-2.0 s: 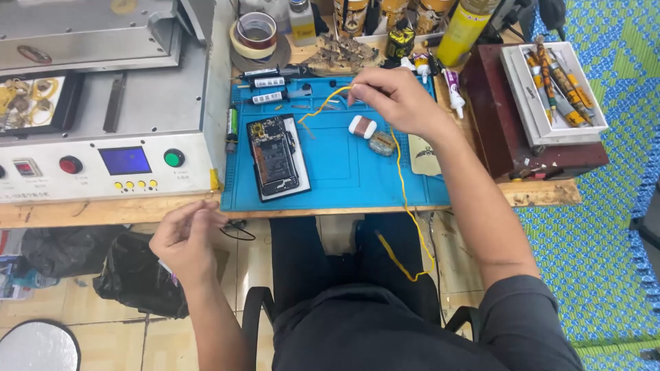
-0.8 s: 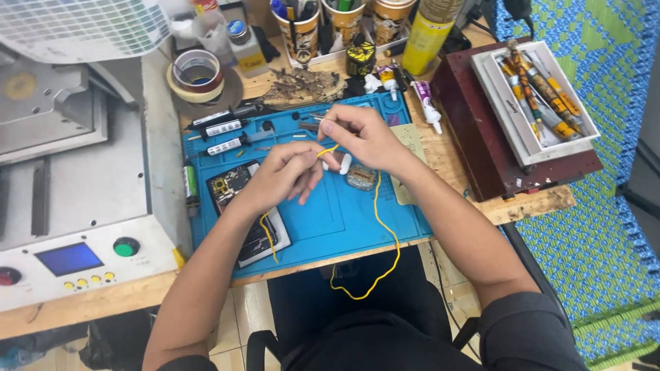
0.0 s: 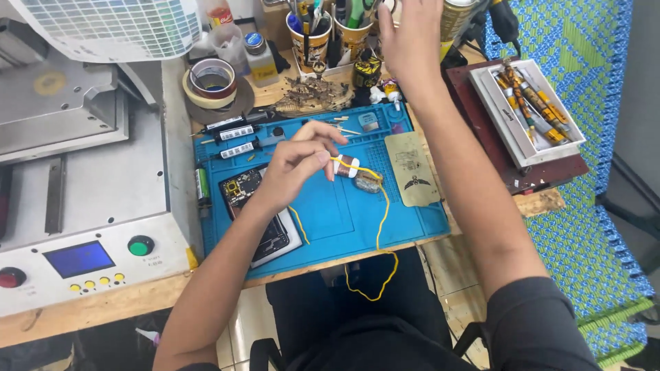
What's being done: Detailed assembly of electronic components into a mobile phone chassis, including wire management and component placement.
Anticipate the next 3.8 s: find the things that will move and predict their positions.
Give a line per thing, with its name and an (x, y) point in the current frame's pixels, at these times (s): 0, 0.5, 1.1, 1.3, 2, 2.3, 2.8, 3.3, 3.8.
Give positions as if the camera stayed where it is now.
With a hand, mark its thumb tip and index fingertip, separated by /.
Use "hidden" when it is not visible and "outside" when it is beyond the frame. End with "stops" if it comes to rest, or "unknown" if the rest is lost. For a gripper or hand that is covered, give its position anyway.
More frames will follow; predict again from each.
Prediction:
yellow wire: (361, 170) (327, 163) (347, 149) (355, 157) (382, 202) (380, 210) (382, 206) (387, 214) (380, 211)
gold-handled scissors: hidden hidden (415, 260) (415, 265) (394, 224) (398, 234) (396, 223) (403, 229) (396, 227)
left hand: (329, 153)/(332, 180) (321, 149)/(315, 181) (332, 150)/(341, 171) (342, 159)/(346, 178) (374, 205)/(366, 225) (374, 212)/(365, 230) (375, 213)/(376, 225) (378, 221)/(374, 235) (367, 220)/(390, 217)

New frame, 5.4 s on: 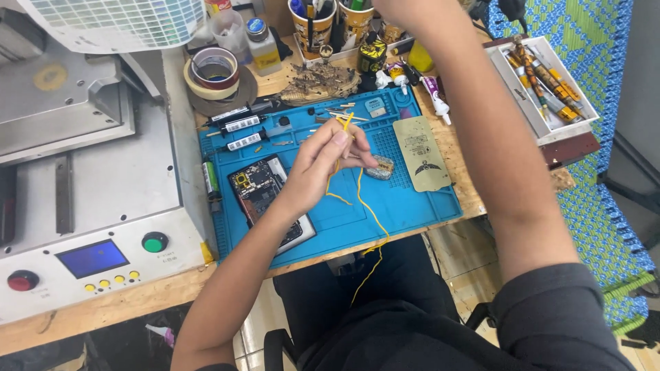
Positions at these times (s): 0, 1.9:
yellow wire: (344, 126) (463, 305)
left hand: (344, 137)/(345, 158) (451, 323)/(458, 305)
right hand: outside/(386, 12) (552, 214)/(544, 215)

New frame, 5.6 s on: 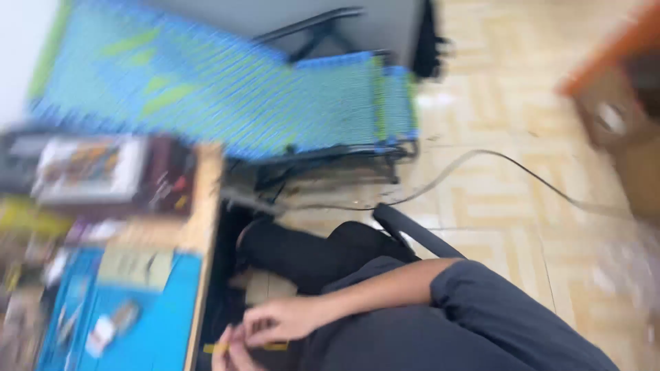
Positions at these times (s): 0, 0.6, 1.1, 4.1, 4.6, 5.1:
yellow wire: (242, 346) outside outside hidden hidden hidden
thin metal blade: hidden hidden hidden (144, 259) (191, 271) hidden
right hand: (252, 347)/(252, 344) outside (53, 178)/(54, 177) (159, 260)/(154, 257) (202, 272)/(199, 270) (186, 312)/(188, 299)

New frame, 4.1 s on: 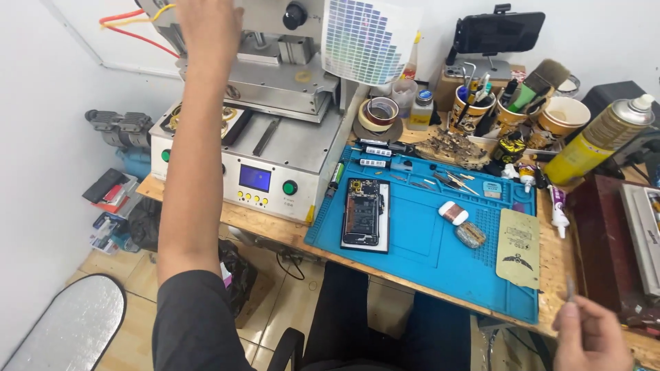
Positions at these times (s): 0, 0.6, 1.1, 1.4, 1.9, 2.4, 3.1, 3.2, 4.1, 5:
yellow wire: hidden hidden hidden hidden (316, 270) (349, 287) (368, 283) (368, 283) (320, 267) (396, 302)
white tray with black rim: hidden hidden hidden hidden (416, 272) (434, 268) (435, 251) (431, 249) (430, 246) (423, 235)
white spool of copper wire: (453, 213) (453, 213) (453, 213) (453, 213) (453, 212) (464, 202) stops
worn grey-brown block: (470, 235) (470, 235) (470, 235) (470, 235) (476, 222) (481, 210) (483, 214) (481, 214) (489, 216) (484, 218)
thin metal blade: (570, 290) (528, 315) hidden hidden hidden (473, 191) hidden hidden (486, 210) (438, 234)
open phone chassis on white pad: (365, 213) (365, 213) (365, 213) (365, 213) (365, 213) (365, 213) (365, 213) (365, 213) (362, 202) (356, 202)
right hand: (568, 307)/(570, 298) (525, 329)/(525, 321) (489, 306)/(503, 312) (456, 231)/(479, 213) (452, 222)/(465, 213) (463, 210)/(477, 196) (468, 215)/(470, 196) (468, 215)/(471, 195) (480, 216)/(482, 209) (453, 243)/(449, 218)

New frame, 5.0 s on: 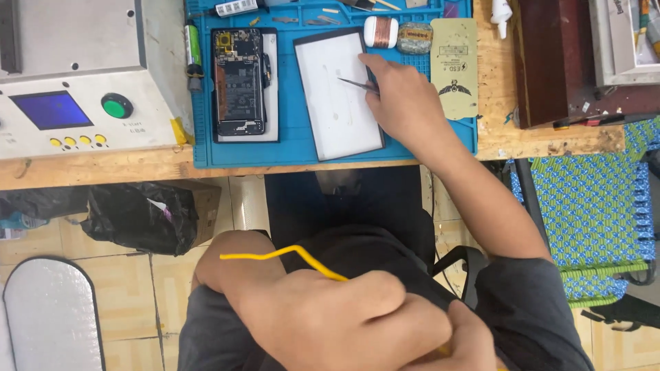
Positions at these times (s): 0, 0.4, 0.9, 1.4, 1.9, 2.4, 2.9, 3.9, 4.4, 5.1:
yellow wire: (304, 255) (344, 182) (340, 86) (330, 73) (301, 77) (325, 35) (322, 48) (334, 60) (336, 66) (346, 60)
white spool of copper wire: (381, 32) (380, 26) outside outside outside stops
thin metal blade: (357, 83) (380, 27) (375, 14) outside outside hidden hidden (348, 0) (346, 8) (349, 8)
left hand: (471, 349)/(448, 320) (333, 207)/(350, 171) (350, 23)/(367, 15) (344, 14)/outside outside (344, 23)/outside (349, 21)/(356, 5) (343, 6)/outside (346, 12)/outside (346, 11)/outside
right hand: (378, 91)/(367, 54) (383, 46)/(377, 0) outside outside outside outside outside outside/(355, 2) (361, 1)/(359, 15) (361, 0)/(360, 20)

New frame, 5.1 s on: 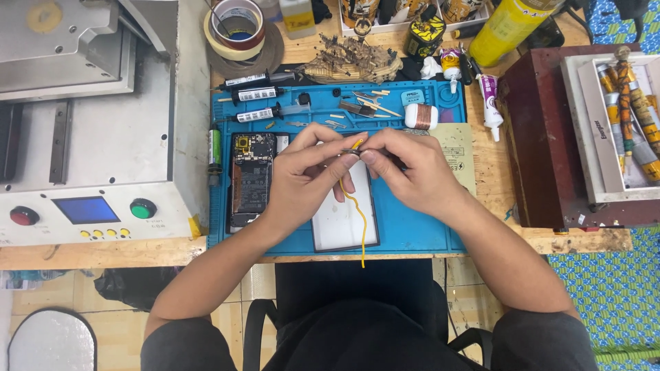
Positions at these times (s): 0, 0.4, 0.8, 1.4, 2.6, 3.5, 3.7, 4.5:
yellow wire: (351, 198) (352, 201) (343, 204) (328, 208) (351, 146) (351, 145) (325, 165) (321, 170)
left hand: (351, 158)/(360, 133) (351, 159)/(361, 133) (350, 157)/(357, 136) (350, 159)/(358, 136) (346, 156)/(352, 140) (350, 152)/(357, 139) (349, 153)/(355, 142) (345, 156)/(348, 151)

